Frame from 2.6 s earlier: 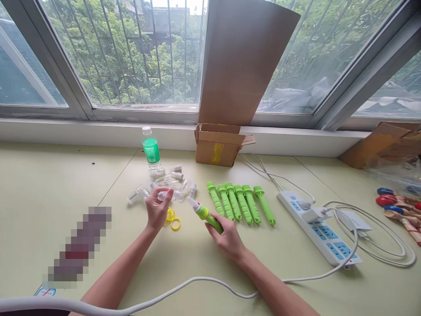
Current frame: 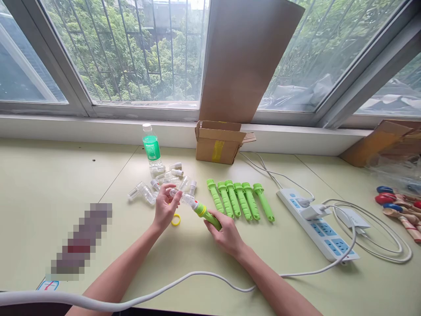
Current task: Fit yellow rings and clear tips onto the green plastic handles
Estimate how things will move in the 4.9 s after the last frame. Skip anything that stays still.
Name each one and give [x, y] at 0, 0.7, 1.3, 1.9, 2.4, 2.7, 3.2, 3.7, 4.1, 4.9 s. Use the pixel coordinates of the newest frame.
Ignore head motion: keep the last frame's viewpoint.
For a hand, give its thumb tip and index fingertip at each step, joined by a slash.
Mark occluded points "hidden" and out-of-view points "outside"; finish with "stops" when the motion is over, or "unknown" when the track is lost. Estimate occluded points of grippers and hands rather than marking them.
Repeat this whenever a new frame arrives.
clear plastic tip: [180, 196] [186, 201] [187, 203] [185, 200] [184, 198] [185, 198] [186, 197] [187, 198] [187, 198] [186, 202]
left hand: [182, 193]/[176, 189] [189, 200]/[185, 195] [191, 202]/[187, 197] [190, 199]/[186, 193] [188, 197]/[185, 192] [188, 197]/[185, 192] [189, 197]/[187, 190] [190, 197]/[190, 195] [190, 198]/[191, 192] [190, 199]/[189, 197]
right hand: [208, 222]/[205, 214] [208, 223]/[204, 213] [208, 223]/[205, 212] [208, 223]/[210, 214] [210, 221]/[209, 217] [210, 221]/[210, 218] [209, 220]/[209, 214] [210, 220]/[208, 213] [208, 219]/[207, 227] [209, 219]/[206, 232]

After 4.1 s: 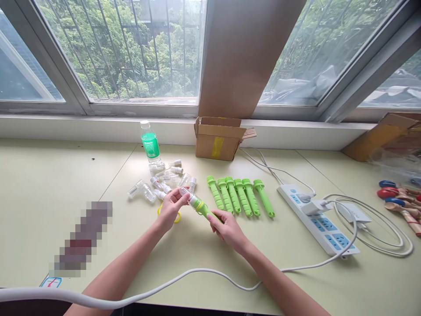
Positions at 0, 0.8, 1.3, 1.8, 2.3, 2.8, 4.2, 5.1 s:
green plastic handle with yellow ring: [209, 214] [209, 221] [207, 212] [207, 220] [207, 213] [208, 221] [209, 221] [226, 201]
clear plastic tip: [187, 196] [186, 199] [186, 196] [185, 197] [186, 197] [185, 197] [186, 197] [217, 175]
left hand: [189, 195]/[191, 189] [189, 196]/[189, 194] [189, 195]/[192, 194] [190, 197]/[192, 194] [190, 196]/[192, 192] [190, 198]/[192, 194] [188, 195]/[193, 192] [206, 218]/[202, 229]
right hand: [208, 216]/[207, 223] [209, 216]/[206, 229] [209, 217]/[207, 209] [208, 215]/[204, 228] [207, 218]/[206, 210] [209, 215]/[204, 230] [210, 215]/[205, 227] [226, 200]/[224, 207]

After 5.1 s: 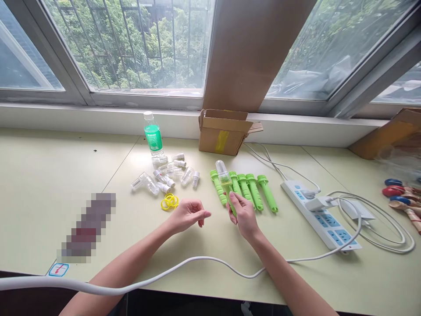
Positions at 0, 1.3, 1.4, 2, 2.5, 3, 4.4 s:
green plastic handle with yellow ring: [230, 196] [270, 187] [272, 187] [284, 191] [272, 192] [264, 191] [253, 190]
clear plastic tip: [222, 169] [263, 164] [266, 166] [278, 171] [265, 176] [258, 173] [246, 170]
green plastic handle: [268, 193] [268, 193] [268, 193] [268, 193] [262, 187] [254, 188] [247, 189]
green plastic handle: [229, 190] [229, 190] [229, 190] [229, 190] [229, 190] [224, 191] [218, 192]
green plastic handle: [236, 184] [236, 184] [236, 184] [236, 184] [236, 184] [232, 189] [224, 190]
green plastic handle: [245, 189] [245, 189] [245, 189] [245, 189] [245, 189] [241, 191] [234, 190]
green plastic handle: [255, 191] [255, 191] [255, 191] [255, 191] [255, 191] [247, 190] [240, 189]
left hand: [210, 211]/[205, 222] [212, 214]/[214, 215] [215, 224]/[211, 224] [212, 215]/[203, 221] [211, 211]/[206, 219] [210, 212]/[207, 219] [205, 211]/[198, 214]
right hand: [230, 194]/[227, 201] [267, 189]/[273, 183] [269, 190]/[275, 183] [278, 191]/[285, 188] [272, 192]/[275, 188] [259, 190]/[263, 185] [245, 193]/[249, 195]

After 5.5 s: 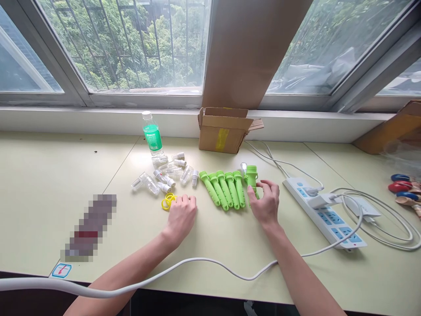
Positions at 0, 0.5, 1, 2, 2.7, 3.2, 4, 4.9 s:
green plastic handle: [252, 182] [249, 182] [242, 185] [214, 188] [208, 202] [211, 201] stops
yellow plastic ring: hidden hidden [205, 206] [193, 194] [193, 190] [197, 190] stops
left hand: [190, 206]/[190, 207] [189, 215]/[198, 213] [199, 205]/[206, 206] [196, 193]/[197, 191] [194, 191]/[192, 191] [199, 196]/[195, 191] [201, 198]/[195, 195] [202, 199]/[199, 195]
right hand: [250, 188]/[254, 186] [248, 189]/[252, 186] [240, 193]/[243, 188] [218, 195]/[215, 190] [211, 210]/[209, 202] [214, 207]/[212, 198] stops

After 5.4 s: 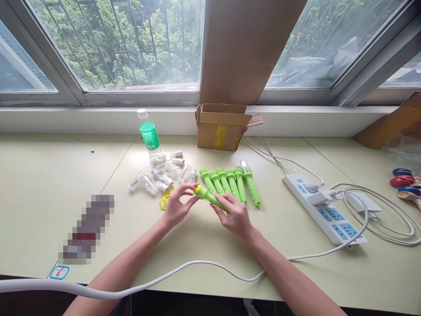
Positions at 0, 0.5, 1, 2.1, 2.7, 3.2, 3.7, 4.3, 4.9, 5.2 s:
right hand: [215, 205]/[212, 195] [214, 206]/[211, 196] [213, 206]/[210, 197] [211, 204]/[207, 207] [212, 202]/[211, 212] [213, 201]/[214, 212] [213, 201]/[212, 211] [208, 209]/[206, 201] [208, 209]/[202, 203] [210, 209]/[206, 212]

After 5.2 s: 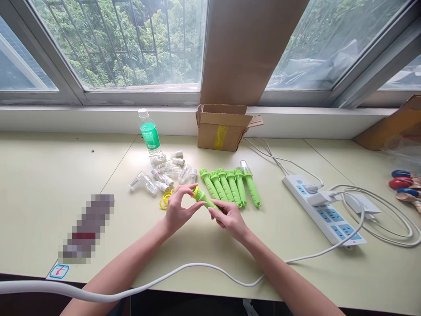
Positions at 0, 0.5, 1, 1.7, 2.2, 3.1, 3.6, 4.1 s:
right hand: [210, 209]/[206, 212] [212, 207]/[209, 215] [210, 208]/[211, 205] [211, 206]/[209, 203] [211, 206]/[207, 200] [212, 206]/[209, 208] [209, 211]/[210, 200] [209, 209]/[207, 206]

